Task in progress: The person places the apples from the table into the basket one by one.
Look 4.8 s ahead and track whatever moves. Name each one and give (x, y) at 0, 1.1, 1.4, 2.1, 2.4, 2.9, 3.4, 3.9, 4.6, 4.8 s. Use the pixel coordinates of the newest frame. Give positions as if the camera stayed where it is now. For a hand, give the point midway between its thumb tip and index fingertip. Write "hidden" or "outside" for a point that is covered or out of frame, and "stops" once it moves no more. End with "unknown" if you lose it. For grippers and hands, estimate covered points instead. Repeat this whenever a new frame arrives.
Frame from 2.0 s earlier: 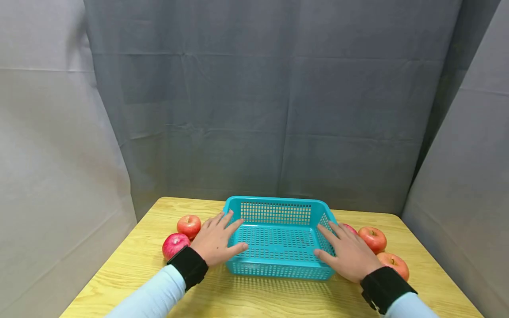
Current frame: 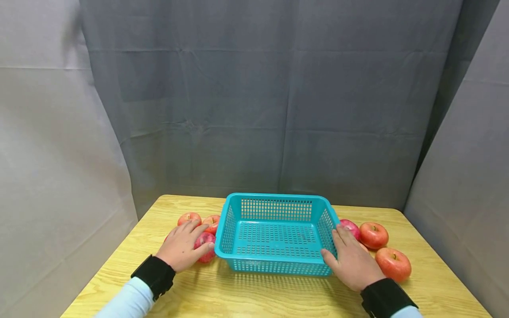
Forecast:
dark red apple: (177, 245) (177, 245) (177, 245) (179, 245) (179, 243) (183, 235) (191, 223) (201, 212) (227, 202) (236, 200)
left hand: (220, 232) (201, 238) (199, 239) (196, 240) (197, 239) (200, 230) (207, 221) (218, 211) (244, 203) (252, 201)

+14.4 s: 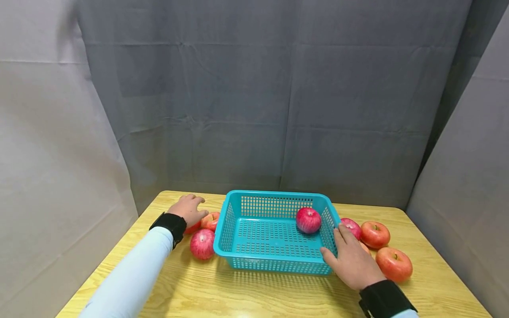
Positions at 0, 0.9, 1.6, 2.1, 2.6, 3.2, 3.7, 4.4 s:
orange-red apple: (191, 223) (191, 223) (192, 219) (191, 219) (190, 217) (191, 204) (200, 196) (220, 189)
left hand: (215, 206) (207, 213) (208, 214) (207, 214) (206, 213) (206, 199) (216, 194) (234, 188)

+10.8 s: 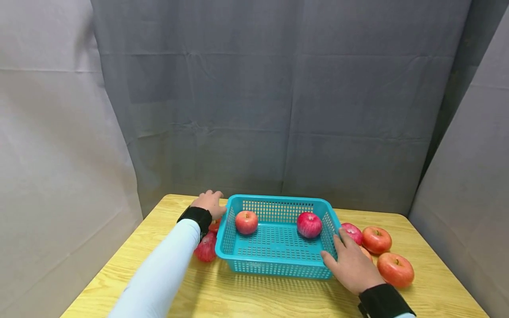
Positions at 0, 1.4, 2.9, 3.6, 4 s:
orange-red apple: (214, 225) (214, 222) (209, 212) (210, 200) (223, 195)
left hand: (232, 202) (233, 220) (222, 208) (224, 196) (237, 192)

